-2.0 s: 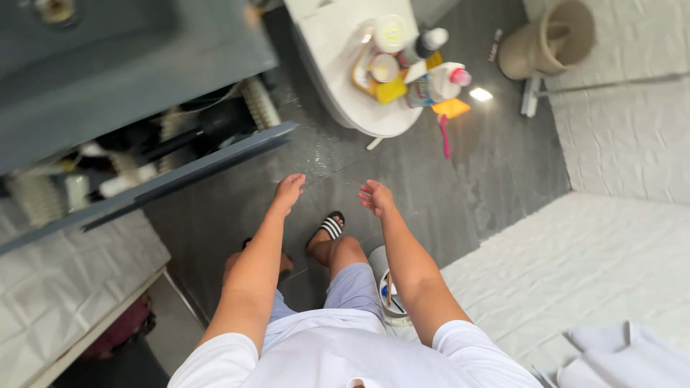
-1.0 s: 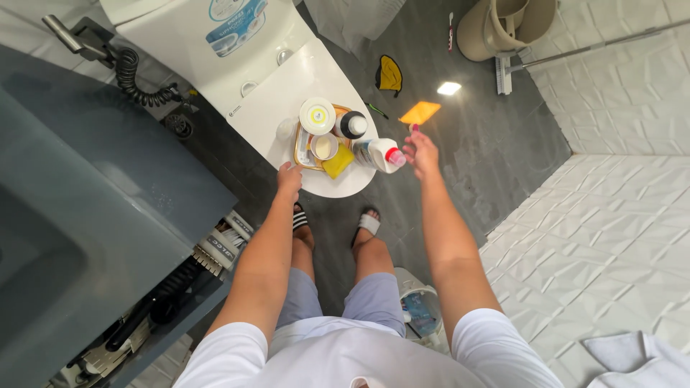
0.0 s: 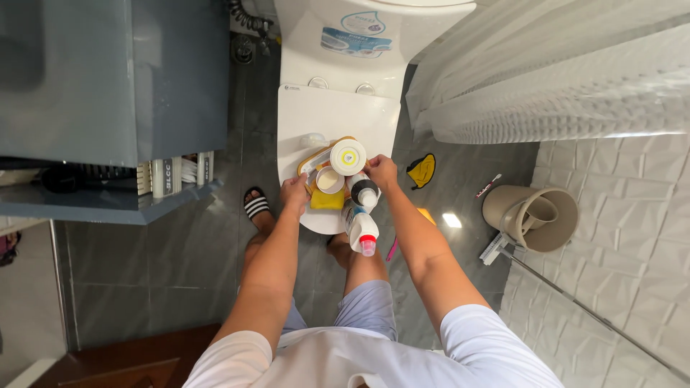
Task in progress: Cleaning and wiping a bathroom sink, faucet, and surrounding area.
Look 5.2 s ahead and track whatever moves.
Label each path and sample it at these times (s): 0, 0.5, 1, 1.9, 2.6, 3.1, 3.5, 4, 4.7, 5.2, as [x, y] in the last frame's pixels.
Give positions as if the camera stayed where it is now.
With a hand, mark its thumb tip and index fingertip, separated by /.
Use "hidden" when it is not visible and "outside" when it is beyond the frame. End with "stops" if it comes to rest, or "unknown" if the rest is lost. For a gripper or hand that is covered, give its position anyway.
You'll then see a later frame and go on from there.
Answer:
white lidded jar: [348, 157] [341, 157] [355, 143] [384, 113] stops
small open cup of cream: [330, 180] [328, 181] [297, 185] [290, 97] [310, 94] stops
dark bottle with white cap: [362, 191] [362, 191] [362, 191] [362, 191] [336, 172] [408, 151] [405, 149] stops
clear pump soap bottle: [313, 141] [313, 141] [313, 141] [313, 141] [313, 141] [313, 141] [332, 120] [332, 144] [258, 134] [271, 144]
yellow and green sponge: [327, 199] [327, 199] [327, 199] [327, 199] [327, 199] [327, 199] [327, 199] [337, 207] [335, 225] [335, 225]
left hand: [304, 173]/[300, 178] [332, 185]/[313, 165] [309, 198]/[291, 168] [291, 123]/[286, 82] [301, 169]/[274, 131] [316, 151]/[303, 116] [338, 131]/[331, 110] [323, 199]/[302, 199] [292, 157]/[278, 135] [274, 160]/[257, 145]
right hand: [361, 166]/[370, 166] [336, 175]/[337, 132] [330, 155]/[342, 114] [360, 182]/[348, 157] [339, 194]/[335, 160] [388, 158]/[416, 139] [386, 162]/[413, 148] [362, 181]/[368, 162] [364, 189]/[365, 180] [366, 246]/[366, 241]

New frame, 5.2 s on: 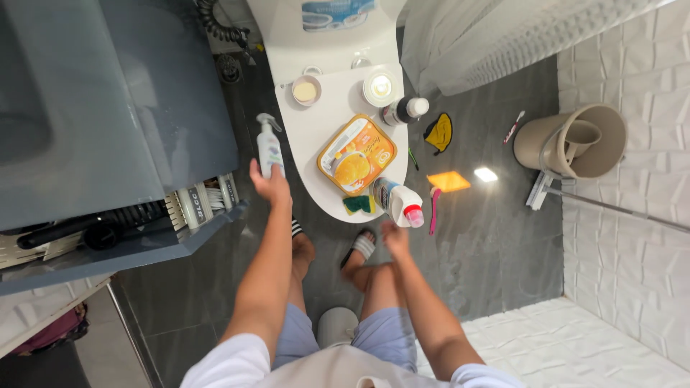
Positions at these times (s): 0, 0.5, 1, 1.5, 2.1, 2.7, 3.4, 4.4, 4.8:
clear pump soap bottle: [270, 149] [300, 103] [315, 107] stops
yellow and green sponge: [358, 204] [346, 197] stops
orange printed tub lid: [357, 154] [357, 154] [357, 154] [342, 152] [367, 145] [365, 141] [336, 138] stops
yellow and grey cloth: hidden hidden hidden hidden [336, 161] [335, 172] [193, 248] outside outside
left hand: [278, 164]/[258, 154] [298, 133]/[288, 108] [317, 167]/[310, 167] [316, 174]/[308, 176] [326, 168]/[320, 165] [322, 165]/[320, 162] [149, 243]/[147, 223] outside outside
right hand: [388, 223]/[387, 219] [353, 200]/[370, 197] [351, 214]/[364, 217] [323, 188]/[323, 180] [351, 182]/[352, 176] [354, 177]/[351, 173] [227, 265]/[216, 227] outside outside

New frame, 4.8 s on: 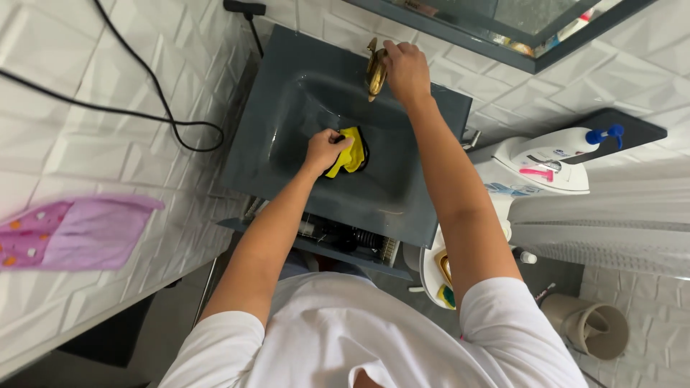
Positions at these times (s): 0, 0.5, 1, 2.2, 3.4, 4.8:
yellow and grey cloth: [348, 152] [352, 147] [347, 141] [367, 136] [364, 129] [332, 116]
brass faucet handle: [388, 54] [382, 36] [407, 38] stops
left hand: [348, 140]/[343, 134] [366, 115]/[363, 121] [360, 116]/[362, 109] [363, 115]/[371, 114] [366, 105]/[368, 103] [285, 93]/[290, 94]
right hand: [387, 58]/[386, 36] [384, 39]/[377, 23] [361, 122]/[362, 110] [367, 106]/[370, 106] [374, 125]/[374, 131] [372, 89]/[364, 88]

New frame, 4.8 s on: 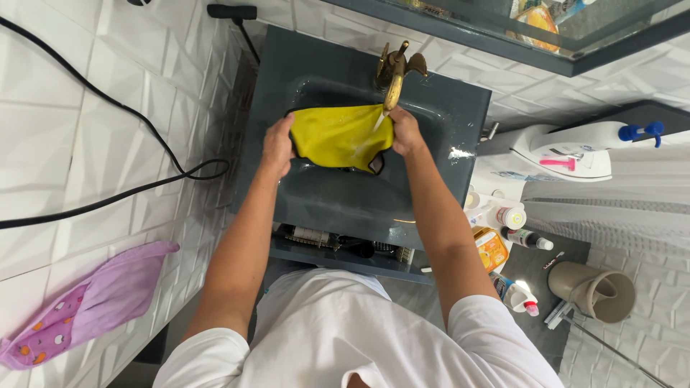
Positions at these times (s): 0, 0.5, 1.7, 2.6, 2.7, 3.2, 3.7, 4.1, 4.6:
yellow and grey cloth: [341, 136] [361, 150] [356, 152] [351, 147] [347, 145] [344, 130] [347, 142] [378, 129] [375, 135]
left hand: [291, 116]/[295, 114] [380, 157]/[377, 129] [340, 138]/[352, 134] [333, 125]/[348, 130] [335, 124]/[346, 134] [347, 121]/[343, 117] [324, 118]/[340, 123] [388, 115]/[380, 125] [394, 137]/[385, 135]
right hand: [384, 106]/[375, 104] [365, 126]/[369, 121] [379, 124]/[368, 130] [366, 110]/[358, 125] [366, 111]/[355, 130] [345, 114]/[348, 109] [367, 109]/[354, 126] [395, 126]/[404, 118] [409, 88]/[408, 72]

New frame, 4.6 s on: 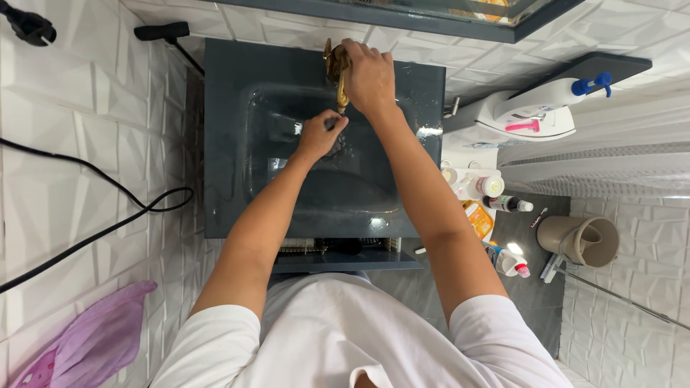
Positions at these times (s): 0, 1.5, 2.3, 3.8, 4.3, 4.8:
yellow and grey cloth: [332, 125] [364, 164] [355, 162] [359, 190] [372, 196] [357, 218]
left hand: [351, 123]/[342, 123] [356, 137]/[360, 145] [329, 133]/[346, 147] [361, 169]/[374, 155] [383, 226]/[379, 198] [361, 242]/[338, 217]
right hand: [353, 71]/[348, 54] [374, 143]/[363, 169] [365, 154]/[368, 148] [415, 172]/[417, 159] [393, 222]/[396, 194] [370, 241]/[379, 209]

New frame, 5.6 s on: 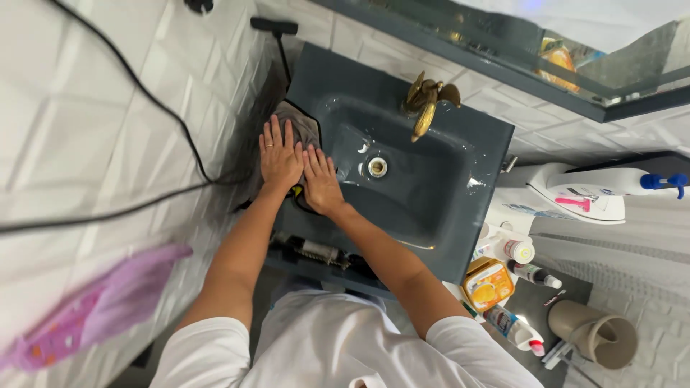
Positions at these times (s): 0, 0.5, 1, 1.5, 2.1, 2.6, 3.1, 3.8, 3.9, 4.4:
yellow and grey cloth: [296, 138] [318, 82] [343, 83] [429, 135] [442, 133] [456, 214] [390, 232] [319, 136] [331, 115] [392, 158]
left hand: [300, 143]/[289, 119] [333, 72]/[316, 49] [347, 103]/[341, 62] [417, 159]/[415, 130] [478, 151]/[461, 132] [486, 254]/[491, 215] [372, 252]/[381, 226] [326, 145]/[309, 122] [336, 122]/[319, 95] [394, 137]/[390, 136]
right hand: [304, 180]/[305, 150] [339, 93]/[351, 68] [373, 118]/[366, 92] [452, 152]/[454, 125] [458, 133]/[460, 110] [474, 218]/[488, 197] [385, 246]/[409, 217] [323, 140]/[319, 111] [335, 116]/[338, 83] [411, 143]/[410, 143]

